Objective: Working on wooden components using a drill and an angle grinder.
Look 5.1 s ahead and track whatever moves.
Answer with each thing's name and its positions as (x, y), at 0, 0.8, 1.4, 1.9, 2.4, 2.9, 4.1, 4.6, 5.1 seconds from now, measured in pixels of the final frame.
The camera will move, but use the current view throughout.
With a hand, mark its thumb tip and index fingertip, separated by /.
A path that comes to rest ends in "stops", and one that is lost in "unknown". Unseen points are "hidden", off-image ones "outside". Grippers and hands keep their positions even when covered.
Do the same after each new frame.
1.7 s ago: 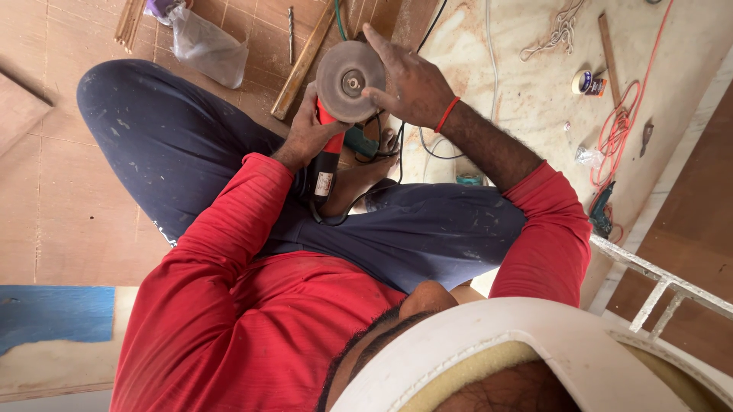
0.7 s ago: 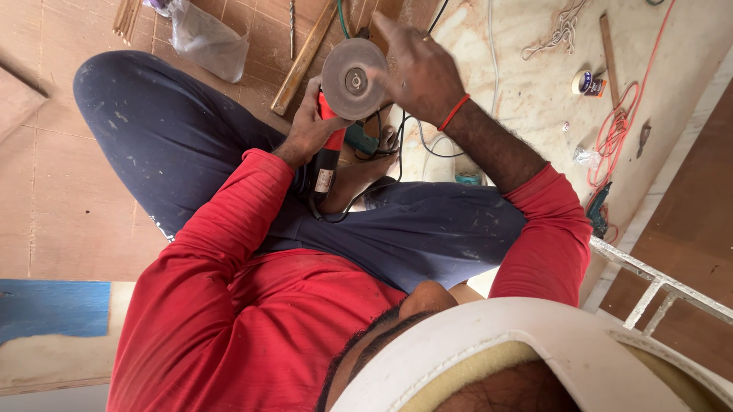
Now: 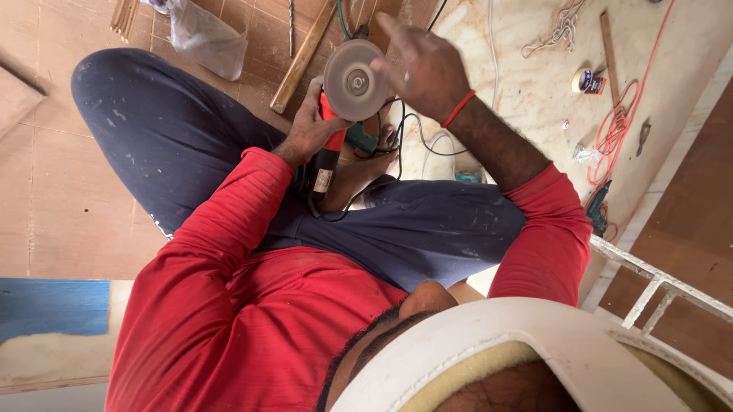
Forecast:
red and black angle grinder: (337, 118) (349, 125) (343, 122) (347, 123) (347, 123) (339, 106) (361, 107) (351, 112) (342, 104)
left hand: (356, 121)/(340, 78) (362, 132)/(349, 80) (353, 125)/(347, 86) (354, 127)/(353, 90) (355, 126)/(351, 89) (338, 106)/(330, 74) (361, 96)/(362, 62) (349, 103)/(347, 60) (340, 96)/(337, 62)
right hand: (377, 67)/(389, 17) (382, 68)/(386, 31) (358, 46)/(345, 34) (390, 22)/(365, 16) (388, 43)/(385, 10) outside outside (338, 52)/(332, 26) (340, 44)/(345, 16)

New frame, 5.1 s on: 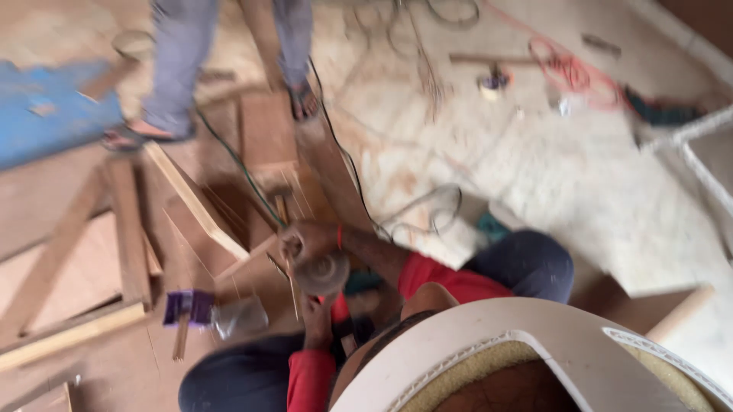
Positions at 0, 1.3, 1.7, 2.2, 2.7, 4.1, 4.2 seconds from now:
red and black angle grinder: (333, 298) (294, 252) (318, 225) (354, 222) (383, 209) (406, 202) (412, 185)
left hand: (334, 292)/(318, 278) (301, 271)/(266, 240) (333, 267)/(317, 249) (351, 271)/(333, 242) (358, 279)/(363, 248) (281, 282)/(274, 277) (297, 282)/(283, 274)
right hand: (292, 281)/(286, 266) (301, 275)/(281, 272) (314, 241)/(300, 231) (367, 219)/(344, 214) (385, 206)/(369, 197) (407, 201)/(392, 184) (397, 189)/(400, 167)

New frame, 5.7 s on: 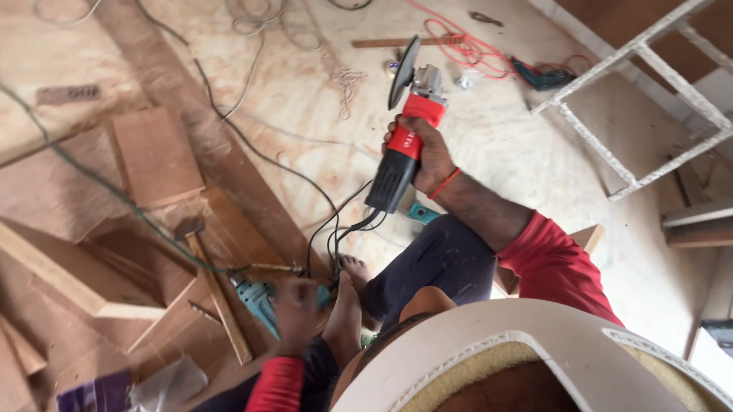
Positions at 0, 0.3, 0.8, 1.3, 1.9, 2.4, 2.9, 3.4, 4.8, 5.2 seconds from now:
red and black angle grinder: (410, 132) (414, 125) (409, 126) (402, 125) (407, 127) (397, 122) (397, 121) (394, 121) (390, 110) (392, 119)
left hand: (311, 286)/(308, 282) (363, 294)/(343, 268) (361, 304)/(340, 287) (376, 312)/(355, 278) (336, 289)/(337, 269) (279, 264)/(272, 261) (265, 263)/(261, 260) stops
right hand: (403, 120)/(401, 120) (405, 115)/(402, 115) (400, 116)/(399, 118) (395, 113)/(391, 115) (399, 117)/(396, 120) (387, 112)/(388, 113) (386, 109)/(384, 111) (381, 111)/(379, 113) (383, 93)/(375, 101) (386, 104)/(381, 103)

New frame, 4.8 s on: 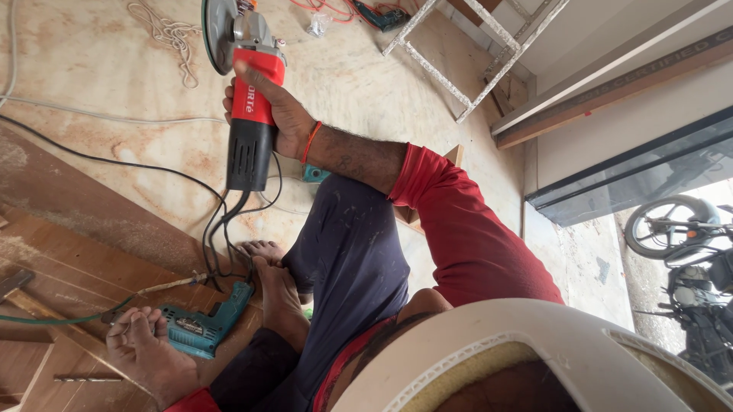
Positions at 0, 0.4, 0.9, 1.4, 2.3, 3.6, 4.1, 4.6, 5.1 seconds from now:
red and black angle grinder: (254, 94) (260, 105) (268, 101) (280, 98) (334, 64) (220, 115) (226, 110) (225, 113) (222, 121)
left hand: (142, 313)/(136, 314) (143, 314)/(138, 313) (146, 319)/(140, 315) (162, 315)/(155, 313) (131, 319)/(123, 322) (223, 214)/(214, 214) (233, 211)/(223, 210) (235, 214)/(229, 219) (238, 218)/(230, 219)
right hand: (239, 74)/(232, 85) (248, 88)/(241, 87) (255, 87)/(254, 85) (269, 82)/(264, 84) (346, 27)/(334, 37) (204, 92)/(202, 95) (210, 90)/(208, 97) (207, 92)/(204, 99) (207, 106)/(203, 109)

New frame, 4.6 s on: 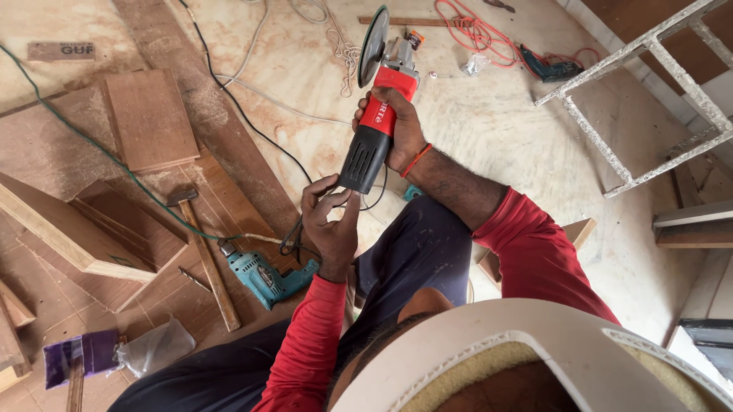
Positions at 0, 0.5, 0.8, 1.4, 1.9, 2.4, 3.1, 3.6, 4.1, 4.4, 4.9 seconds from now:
red and black angle grinder: (383, 110) (377, 116) (382, 113) (360, 131) (381, 137) (328, 175) (295, 214) (295, 221) (291, 227) stops
teal electric drill: (260, 278) (260, 278) (260, 278) (260, 278) (259, 311) (254, 304) (251, 287) (260, 286) stops
left hand: (357, 193)/(352, 195) (357, 198)/(352, 196) (352, 198)/(348, 194) (333, 212)/(325, 209) (233, 280)/(207, 285) (259, 284)/(247, 275) (265, 279)/(244, 280) (279, 281)/(252, 284) stops
right hand: (376, 90)/(371, 95) (371, 101)/(366, 103) (375, 99)/(370, 99) (370, 107)/(361, 114) (368, 133)/(369, 130) (327, 193)/(324, 179) (305, 231)/(289, 213) (304, 235)/(276, 216) (301, 242)/(268, 225) stops

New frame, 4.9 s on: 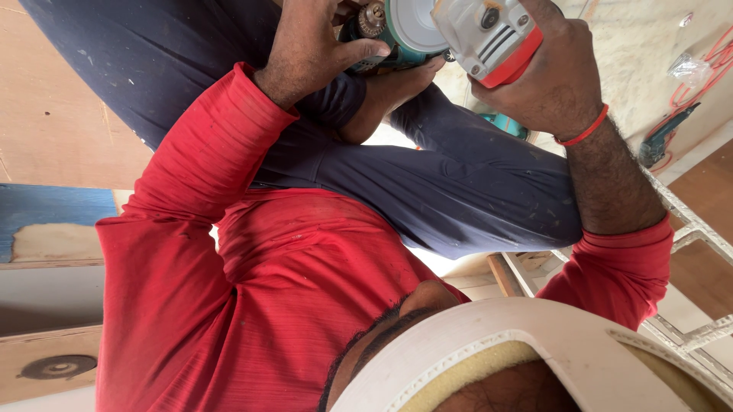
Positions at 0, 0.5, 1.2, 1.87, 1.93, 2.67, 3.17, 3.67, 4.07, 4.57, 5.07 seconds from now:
red and black angle grinder: (498, 50) (501, 53) (502, 55) (504, 58) (501, 59) (514, 47) (508, 49) (500, 50) (499, 53) (503, 50) (497, 53)
left hand: (382, 51)/outside (383, 54)/outside (383, 55)/(369, 1) (385, 53)/(368, 3) (385, 53)/(368, 3) (372, 42)/outside (372, 42)/outside (370, 40)/(373, 9) (371, 32)/(371, 15) (372, 39)/(369, 10) (372, 39)/(367, 15)
right hand: (473, 76)/outside (474, 82)/(500, 1) (474, 87)/(499, 9) (477, 88)/(504, 14) (476, 89)/(503, 13) (488, 78)/(527, 14) (485, 82)/(518, 25) (478, 84)/(514, 14) (476, 83)/(508, 17) (481, 77)/(511, 16) (474, 79)/(502, 20)

